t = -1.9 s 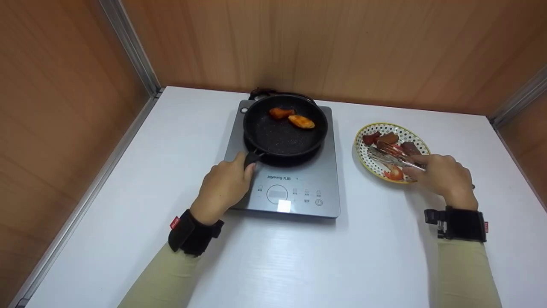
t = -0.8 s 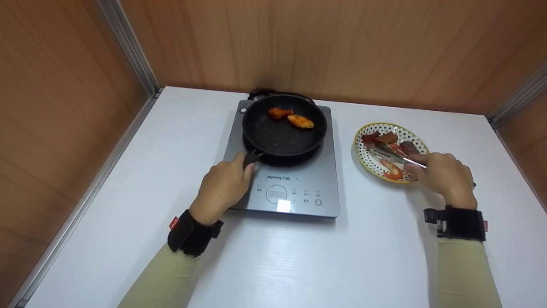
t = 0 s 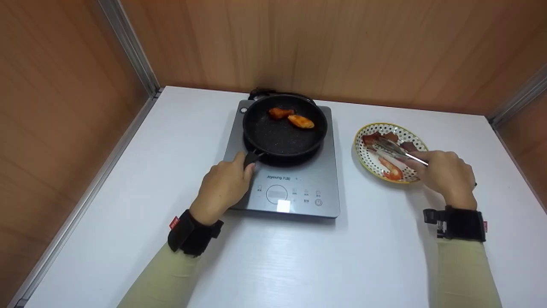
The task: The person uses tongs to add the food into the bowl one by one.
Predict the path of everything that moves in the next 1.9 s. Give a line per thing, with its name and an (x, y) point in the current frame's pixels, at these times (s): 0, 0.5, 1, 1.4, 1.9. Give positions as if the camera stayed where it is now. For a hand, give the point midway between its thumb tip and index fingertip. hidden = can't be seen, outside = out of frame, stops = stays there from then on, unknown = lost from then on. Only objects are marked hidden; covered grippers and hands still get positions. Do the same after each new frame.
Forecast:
metal tongs: (407, 155) (408, 150) (405, 143) (395, 137) (364, 139)
small striped pork belly piece: (376, 145) (374, 137) (369, 125) (356, 118) (322, 121)
right hand: (403, 158) (404, 153) (405, 146) (394, 140) (364, 141)

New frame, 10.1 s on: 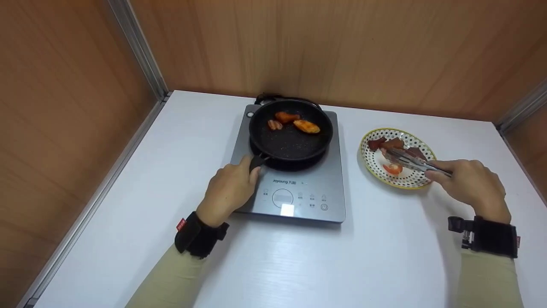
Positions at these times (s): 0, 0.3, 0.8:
metal tongs: (426, 165) (421, 163) (408, 154)
curled shrimp with pale tail: (391, 164) (387, 160) (375, 149)
right hand: (422, 167) (418, 165) (406, 158)

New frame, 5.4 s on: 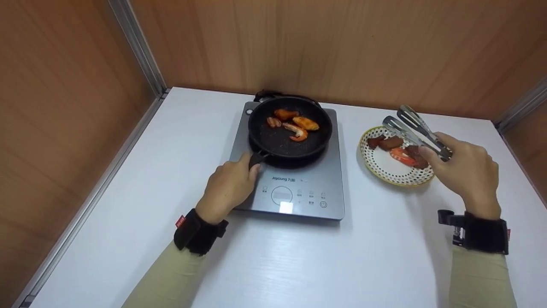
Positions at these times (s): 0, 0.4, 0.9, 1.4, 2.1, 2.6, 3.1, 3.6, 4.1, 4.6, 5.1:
metal tongs: hidden (441, 147) (444, 157) (438, 165) (435, 165) stops

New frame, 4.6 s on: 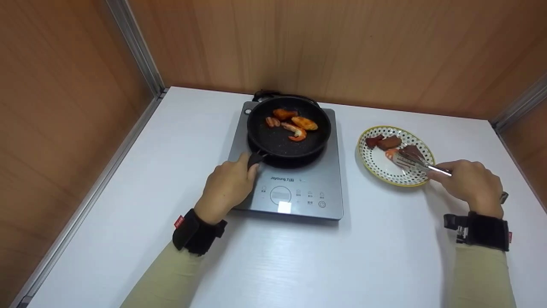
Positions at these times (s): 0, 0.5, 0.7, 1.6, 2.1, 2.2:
metal tongs: (430, 167) (430, 164) (430, 164) (422, 146) (380, 143) (372, 142)
orange-red shrimp: (396, 156) (394, 155) (394, 155) (384, 127) (342, 125) (334, 123)
right hand: (426, 170) (426, 167) (426, 167) (419, 149) (378, 145) (372, 144)

